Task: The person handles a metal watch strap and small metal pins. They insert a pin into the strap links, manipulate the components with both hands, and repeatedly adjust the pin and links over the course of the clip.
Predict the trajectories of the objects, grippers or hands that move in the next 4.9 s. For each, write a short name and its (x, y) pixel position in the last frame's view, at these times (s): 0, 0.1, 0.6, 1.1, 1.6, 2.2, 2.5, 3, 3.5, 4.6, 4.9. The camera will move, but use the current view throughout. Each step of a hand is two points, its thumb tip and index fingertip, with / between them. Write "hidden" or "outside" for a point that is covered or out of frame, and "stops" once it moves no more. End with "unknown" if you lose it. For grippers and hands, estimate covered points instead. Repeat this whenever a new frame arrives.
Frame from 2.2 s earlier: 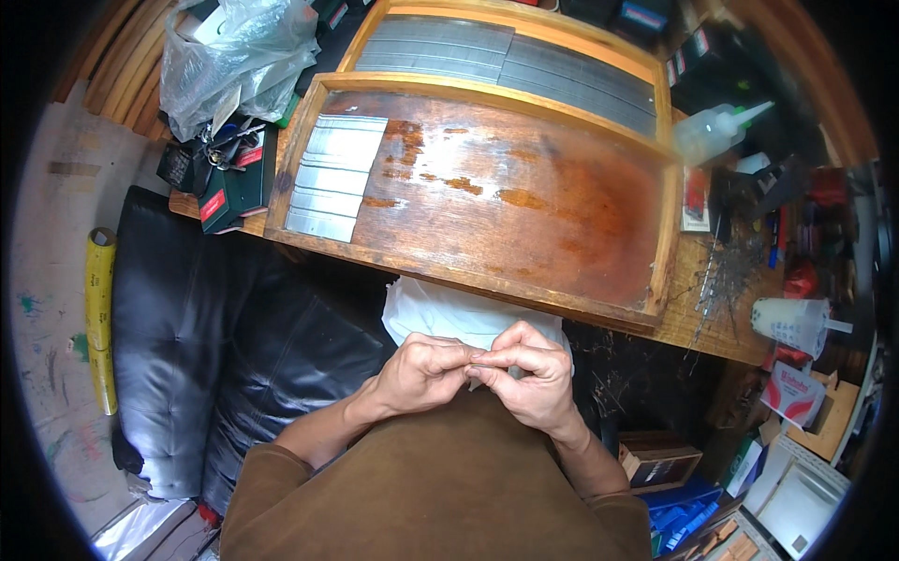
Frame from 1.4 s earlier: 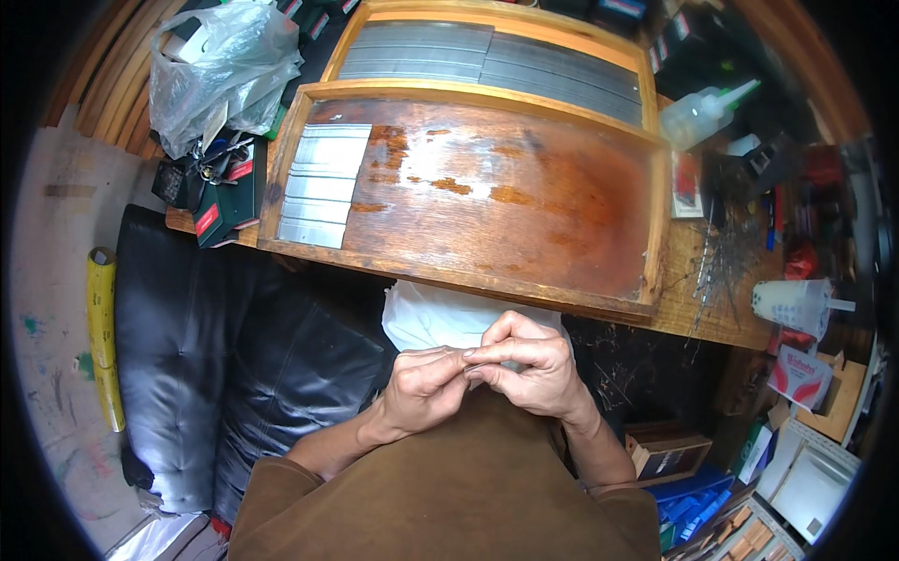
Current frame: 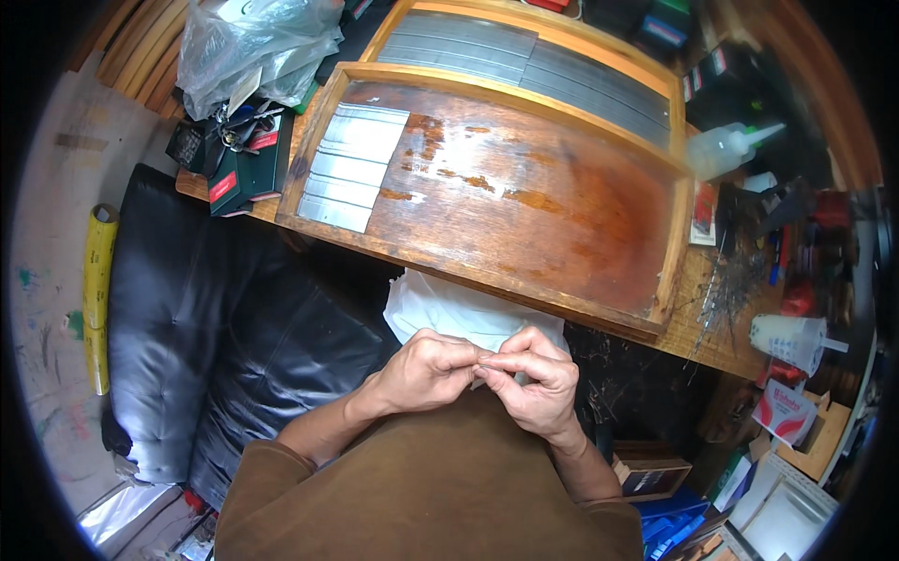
segmented silver metal strap: (475, 376) (475, 376) (475, 376) (474, 376) (477, 374) (484, 350) (511, 363) (521, 377) (509, 385) (476, 372) (477, 374)
left hand: (478, 369)/(490, 364) (476, 369)/(491, 364) (475, 368)/(497, 359) (474, 367)/(499, 358) (486, 370)/(499, 355) (485, 350)/(499, 335) (509, 369)/(526, 352) (517, 366)/(549, 354) (524, 390)/(527, 387) (479, 368)/(495, 356) (480, 371)/(496, 359)
right hand: (478, 371)/(483, 357) (477, 371)/(483, 358) (478, 371)/(486, 359) (479, 372)/(489, 362) (483, 367)/(491, 358) (731, 348)/(728, 347) (706, 362)/(712, 360) (525, 381)/(536, 367) (509, 364)/(518, 352) (479, 376)/(479, 358) (479, 377)/(484, 365)

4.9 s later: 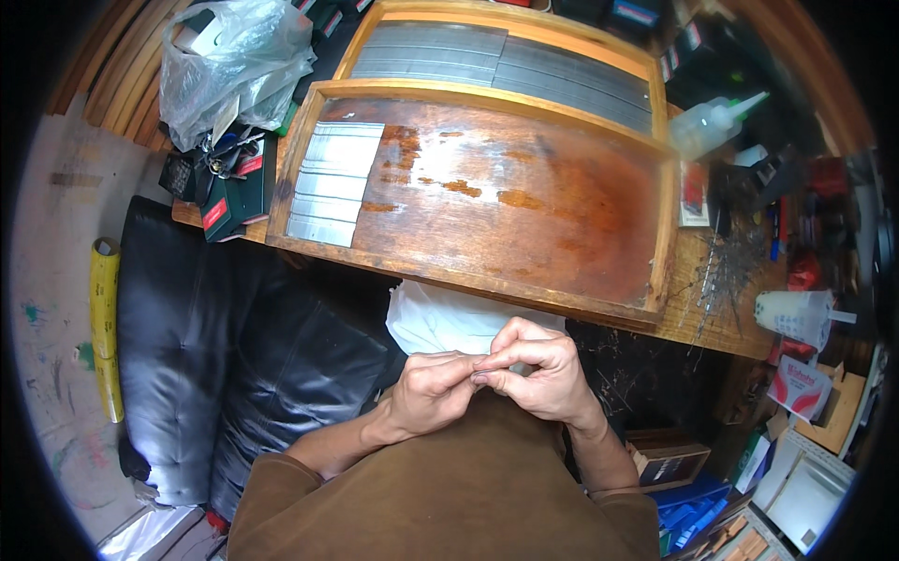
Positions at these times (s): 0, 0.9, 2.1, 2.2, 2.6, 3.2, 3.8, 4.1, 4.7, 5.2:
segmented silver metal strap: (475, 376) (475, 376) (477, 377) (477, 377) (478, 376) (479, 375) (505, 364) (523, 380) (519, 348) (514, 347)
left hand: (479, 373)/(493, 360) (485, 375)/(494, 364) (479, 376)/(497, 364) (479, 376)/(497, 364) (486, 377)/(500, 360) (488, 376)/(502, 359) (505, 371)/(520, 352) (516, 380)/(547, 359) (517, 336)/(540, 327) (516, 347)/(541, 334)
right hand: (477, 379)/(480, 367) (479, 377)/(480, 364) (480, 377)/(488, 367) (480, 378)/(488, 367) (485, 374)/(490, 364) (489, 372)/(495, 364) (724, 341)/(726, 341) (528, 386)/(536, 374) (525, 353)/(534, 341) (521, 348)/(533, 335)

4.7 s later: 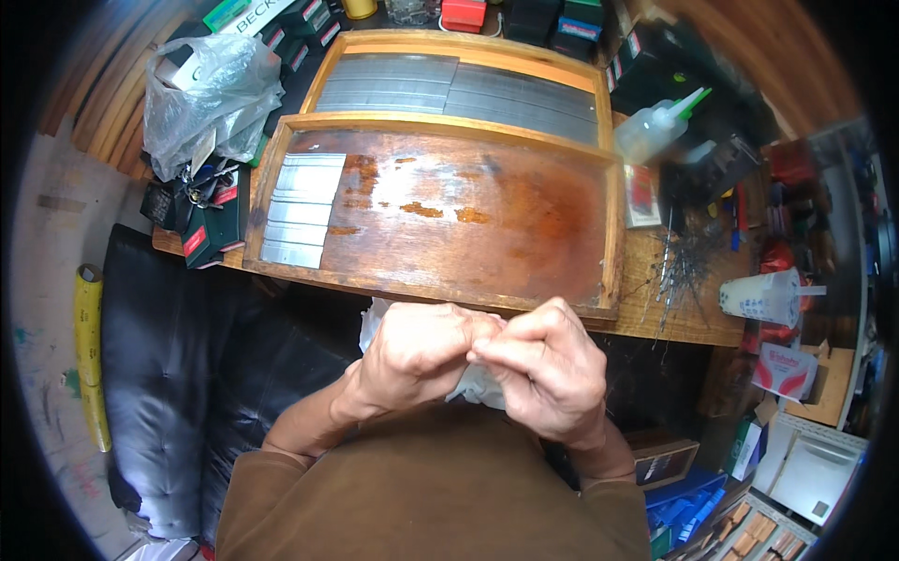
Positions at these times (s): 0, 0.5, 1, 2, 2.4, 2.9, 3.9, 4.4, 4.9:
segmented silver metal strap: (475, 351) (471, 351) (459, 372) (440, 381) stops
left hand: (474, 341)/(494, 330) (475, 351)/(497, 337) (471, 348)/(476, 354) (443, 375)/(455, 370) (444, 379)/(450, 378) (452, 386)/(462, 372) stops
right hand: (480, 354)/(485, 341) (476, 350)/(485, 336) (466, 332)/(459, 328) (440, 381)/(441, 369) (438, 381)/(442, 368) (460, 381)/(461, 354) (447, 383)/(452, 369) stops

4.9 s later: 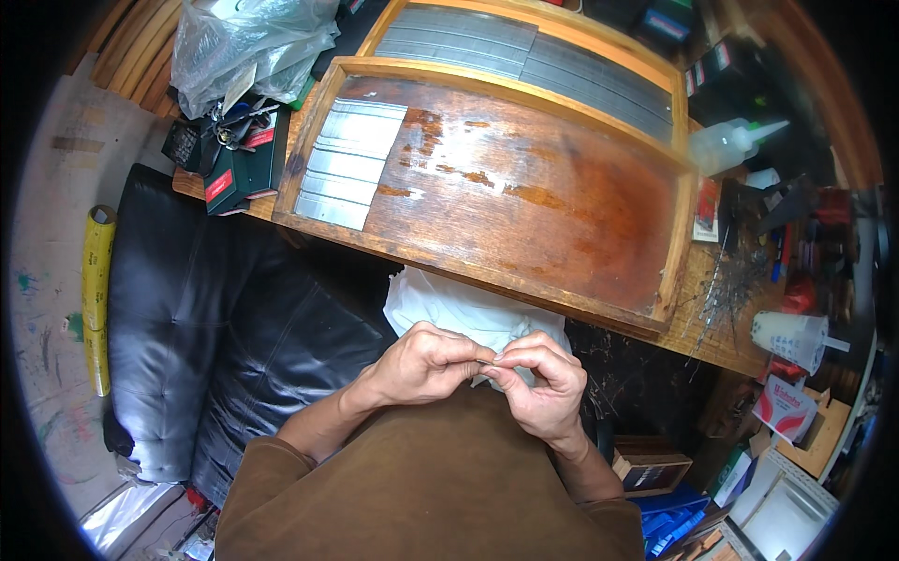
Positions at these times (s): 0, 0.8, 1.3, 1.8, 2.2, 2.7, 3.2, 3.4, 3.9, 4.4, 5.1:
segmented silver metal strap: (479, 370) (481, 367) (480, 368) (485, 359) (499, 371) (522, 340) (487, 361) (485, 356) (485, 359) (481, 365) (485, 367)
left hand: (484, 372)/(495, 359) (485, 366)/(496, 353) (482, 367)/(492, 354) (483, 358)/(501, 348) (498, 376)/(518, 360) (525, 335)/(551, 323) (508, 332)/(507, 339) (504, 335)/(505, 339) (482, 360)/(492, 349) (484, 364)/(495, 353) (485, 365)/(501, 353)
right hand: (485, 369)/(499, 362) (490, 362)/(504, 355) (487, 364)/(495, 355) (762, 352)/(759, 348) (514, 376)/(522, 369) (522, 340)/(538, 328) (509, 317)/(496, 319) (499, 322)/(493, 320) (481, 363)/(481, 341) (483, 368)/(483, 353) (488, 367)/(495, 350)

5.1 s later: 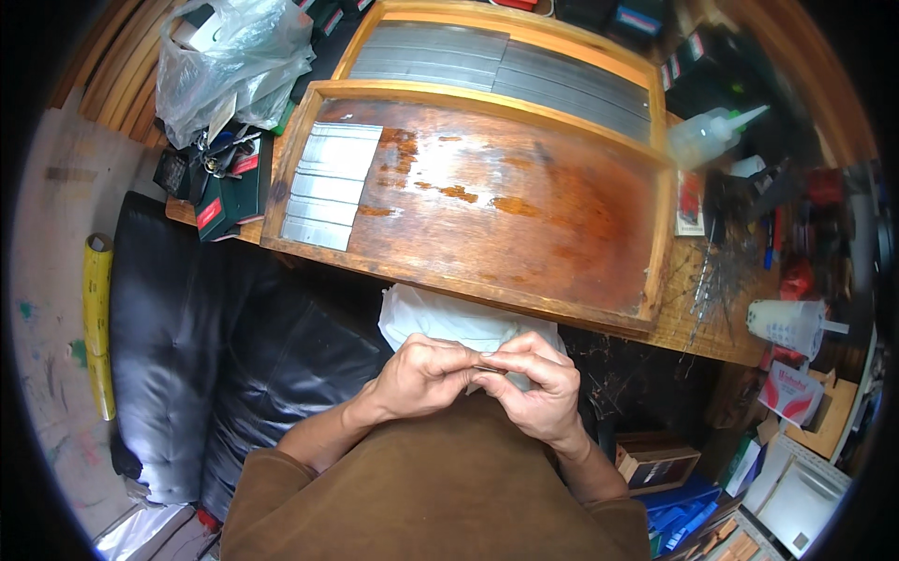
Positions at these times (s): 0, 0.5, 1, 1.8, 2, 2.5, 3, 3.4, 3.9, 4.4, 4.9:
segmented silver metal strap: (475, 376) (474, 378) (474, 379) (476, 377) (477, 377) (477, 370) (477, 366) (481, 372) (485, 367) (507, 348) (466, 373)
left hand: (476, 374)/(490, 361) (478, 376)/(491, 361) (478, 376)/(490, 362) (480, 376)/(493, 361) (481, 375)/(493, 360) (479, 368)/(491, 355) (482, 369)/(494, 356) (488, 375)/(496, 361) (503, 336)/(501, 346) (514, 345)/(533, 332) (469, 372)/(479, 359)
right hand: (478, 376)/(483, 359) (481, 375)/(491, 366) (482, 375)/(494, 367) (484, 373)/(496, 367) (486, 372)/(497, 365) (519, 367)/(528, 364) (591, 364)/(600, 359) (489, 366)/(494, 356) (496, 323)/(488, 322) (510, 352)/(518, 337) (461, 378)/(461, 352)

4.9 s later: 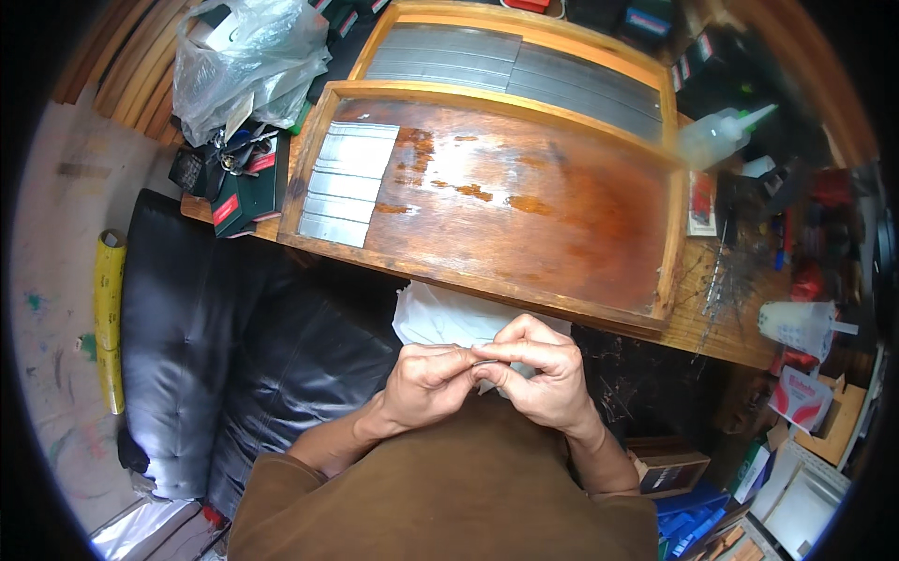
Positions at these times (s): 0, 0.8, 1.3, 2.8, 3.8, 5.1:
segmented silver metal strap: (479, 370) (479, 375) (490, 375) (491, 352) (483, 377) (482, 376)
left hand: (483, 370)/(493, 357) (489, 375)/(500, 363) (495, 375)/(507, 362) (503, 357)/(501, 361) (488, 371)/(500, 360) (486, 371)/(500, 359)
right hand: (474, 376)/(475, 350) (481, 378)/(481, 365) (489, 378)/(495, 358) (496, 345)/(497, 334) (483, 373)/(485, 360) (487, 377)/(484, 361)

